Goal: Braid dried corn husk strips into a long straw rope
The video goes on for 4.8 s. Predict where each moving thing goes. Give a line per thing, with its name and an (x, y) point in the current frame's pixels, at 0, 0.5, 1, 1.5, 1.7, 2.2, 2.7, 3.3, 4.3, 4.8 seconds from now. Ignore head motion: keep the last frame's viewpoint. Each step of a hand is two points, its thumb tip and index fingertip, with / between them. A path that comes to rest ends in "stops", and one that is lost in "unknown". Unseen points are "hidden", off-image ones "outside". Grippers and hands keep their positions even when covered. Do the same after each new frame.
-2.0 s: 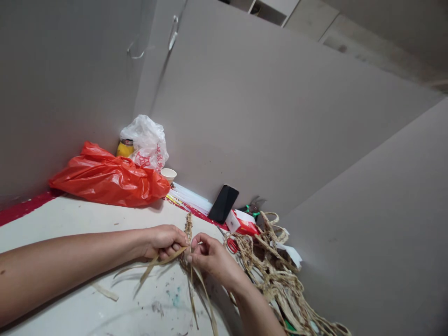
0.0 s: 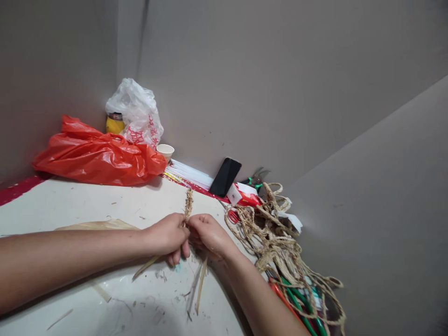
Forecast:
left hand: (188, 237)/(192, 239) (187, 210)/(188, 213) (190, 223)/(184, 232) (190, 224)/(182, 232) (188, 223)/(181, 232) (191, 226)/(181, 227) (196, 223)/(189, 227) (195, 219)/(184, 225) (182, 223)/(183, 230) (190, 229)/(190, 233)
right hand: (185, 220)/(197, 233) (189, 219)/(190, 226) (187, 228)/(188, 238) (196, 232)/(190, 238) (195, 229)/(194, 233) (187, 229)/(186, 240) (202, 209)/(204, 226) (186, 223)/(191, 233) (183, 214)/(189, 228) (185, 217)/(189, 226)

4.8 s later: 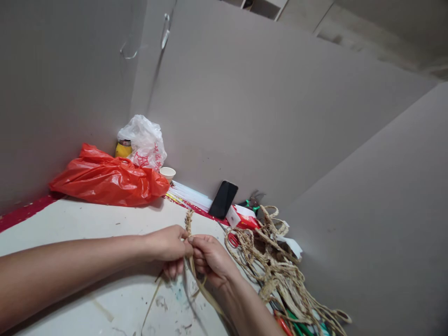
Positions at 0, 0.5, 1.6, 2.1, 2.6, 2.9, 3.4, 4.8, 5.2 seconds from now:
left hand: (192, 251)/(193, 255) (190, 242)/(189, 252) (195, 238)/(190, 248) (191, 241)/(190, 244) (195, 239)/(188, 247) (190, 239)/(186, 243) (191, 241)/(188, 244) (197, 234)/(187, 243) (197, 236)/(188, 241)
right hand: (188, 239)/(192, 248) (191, 243)/(192, 255) (193, 240)/(190, 253) (193, 241)/(197, 253) (192, 240)/(191, 254) (197, 237)/(199, 248) (194, 251)/(194, 259) (192, 232)/(196, 238) (190, 237)/(192, 241)

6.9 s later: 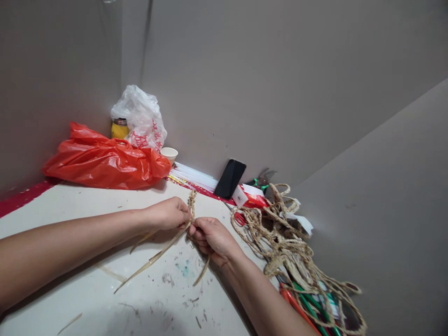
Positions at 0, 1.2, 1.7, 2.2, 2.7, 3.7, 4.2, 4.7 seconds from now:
left hand: (190, 221)/(191, 231) (198, 223)/(193, 230) (197, 221)/(194, 229) (198, 224)/(191, 230) (196, 225)/(190, 232) (201, 223)/(195, 229) (198, 224)/(192, 232) (188, 233)/(190, 238)
right hand: (193, 225)/(193, 232) (195, 224)/(198, 234) (194, 225)/(200, 235) (198, 228)/(198, 234) (202, 229)/(203, 240) (198, 239)/(207, 261) (193, 218)/(199, 237) (190, 223)/(194, 237)

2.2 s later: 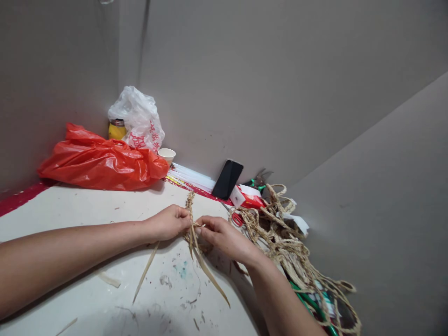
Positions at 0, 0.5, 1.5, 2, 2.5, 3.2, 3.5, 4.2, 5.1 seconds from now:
left hand: (196, 225)/(189, 231) (194, 226)/(188, 233) (198, 224)/(193, 231) (196, 225)/(190, 233) (185, 234)/(188, 239) (192, 244)/(194, 240) (190, 219)/(190, 224) (191, 228)/(187, 238) (194, 230)/(192, 235)
right hand: (196, 229)/(196, 235) (199, 230)/(200, 241) (195, 240)/(204, 262) (191, 219)/(197, 238) (187, 225)/(192, 238) (183, 224)/(196, 239) (189, 221)/(192, 233) (185, 232)/(193, 245) (187, 248)/(198, 267)

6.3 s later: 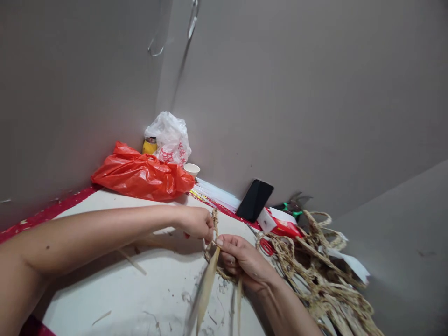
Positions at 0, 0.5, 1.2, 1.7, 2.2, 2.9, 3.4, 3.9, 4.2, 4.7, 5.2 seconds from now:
wide dried corn husk: (155, 244) (142, 246) (154, 217) (143, 236) (149, 227) (195, 234) (206, 222) (206, 222) (206, 222) (206, 222) (188, 236)
long thin corn husk sliver: hidden hidden hidden (134, 254) (130, 273) (133, 278) stops
left hand: (209, 240)/(207, 244) (147, 241)/(150, 244) (161, 260)/(161, 266) (174, 224)/(173, 220) (168, 214)/(161, 211) (210, 230)/(210, 222) (199, 220)/(203, 209) (225, 253)/(219, 245) (220, 242)/(209, 245) (224, 243)/(212, 253) (212, 223)/(202, 230)
right hand: (217, 239)/(222, 250) (216, 241)/(225, 252) (218, 240)/(226, 251) (218, 241)/(226, 250) (218, 241)/(227, 253) (221, 240)/(226, 246) (220, 239)/(225, 247) (219, 239)/(224, 248) (214, 240)/(220, 249) (213, 244)/(213, 252) (226, 235)/(232, 249)

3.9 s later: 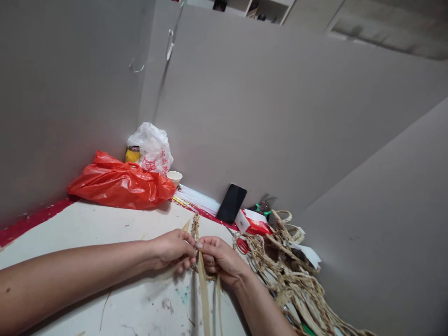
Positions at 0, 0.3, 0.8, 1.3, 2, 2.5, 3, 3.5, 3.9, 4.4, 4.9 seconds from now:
wide dried corn husk: (185, 228) (185, 228) (185, 228) (169, 243) (173, 243) (176, 212) (192, 273) (190, 258) (186, 263) (185, 267) (187, 270)
left hand: (202, 256)/(197, 249) (198, 246)/(188, 250) (202, 246)/(191, 257) (191, 229)/(182, 236) (167, 238)/(167, 240) (171, 201)/(184, 191) (190, 253)/(201, 238) (191, 220)/(184, 216) (190, 242)/(190, 229) (189, 247)/(192, 231) (191, 242)/(196, 229)
right hand: (197, 243)/(202, 251) (192, 245)/(199, 253) (191, 248)/(192, 257) (203, 239)/(209, 252) (210, 234)/(213, 243) (195, 242)/(201, 257) (194, 243)/(199, 256) (195, 238)/(197, 250) (198, 234)/(198, 244) (192, 238)/(198, 253) (192, 236)/(201, 253)

